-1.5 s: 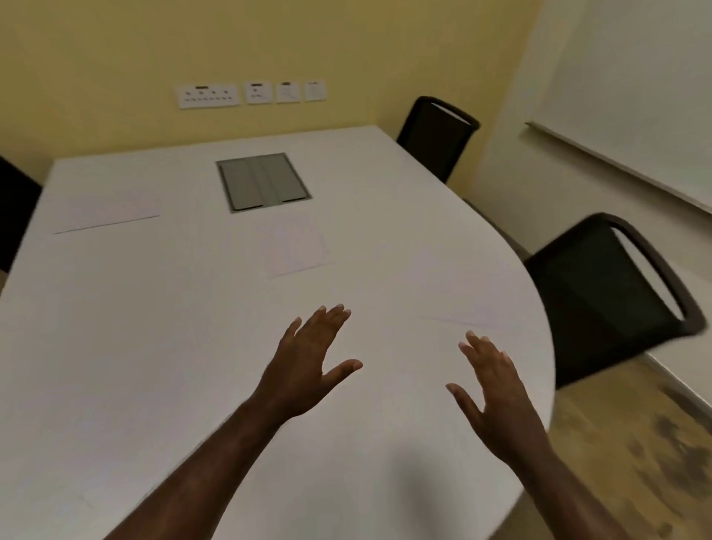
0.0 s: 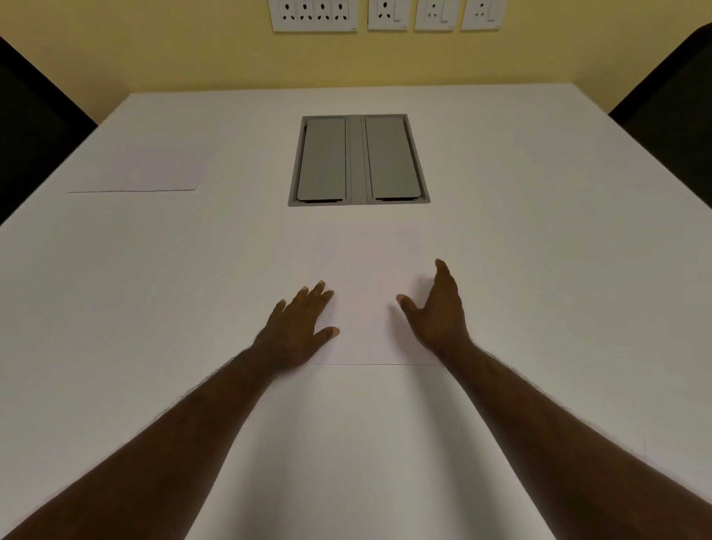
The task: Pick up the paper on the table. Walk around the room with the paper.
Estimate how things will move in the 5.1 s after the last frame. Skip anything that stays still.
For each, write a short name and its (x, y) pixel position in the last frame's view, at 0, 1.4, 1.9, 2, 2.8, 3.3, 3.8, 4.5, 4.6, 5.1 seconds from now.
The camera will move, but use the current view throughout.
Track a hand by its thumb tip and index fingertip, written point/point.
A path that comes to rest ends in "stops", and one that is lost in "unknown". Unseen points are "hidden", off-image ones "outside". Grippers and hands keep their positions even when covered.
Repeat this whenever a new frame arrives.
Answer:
white sheet of paper: (372, 289) (543, 293) hidden hidden hidden hidden hidden outside outside outside
left hand: (335, 326)/(328, 287) (263, 355)/(224, 100) unknown
right hand: (400, 297)/(441, 262) outside unknown

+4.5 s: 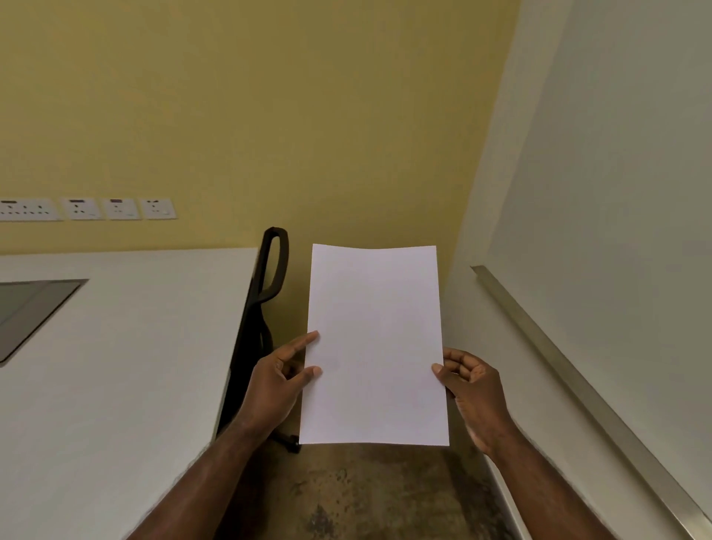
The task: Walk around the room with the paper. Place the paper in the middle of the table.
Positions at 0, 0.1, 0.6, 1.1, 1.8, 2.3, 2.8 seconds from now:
white sheet of paper: (374, 342) (368, 312) (339, 235) (272, 213) (175, 227) (155, 277) (166, 305)
left hand: (320, 365)/(317, 330) (320, 337)/(316, 304) (307, 255)/(298, 229) (257, 234)/(240, 213) (173, 252)/(147, 235) (161, 298)/(132, 294) (173, 321)/(144, 322)
right hand: (433, 363)/(435, 347) (421, 335)/(424, 319) (374, 246)/(374, 235) (304, 218)/(300, 209) (203, 223)/(195, 217) (181, 266)/(172, 265) (185, 291)/(178, 290)

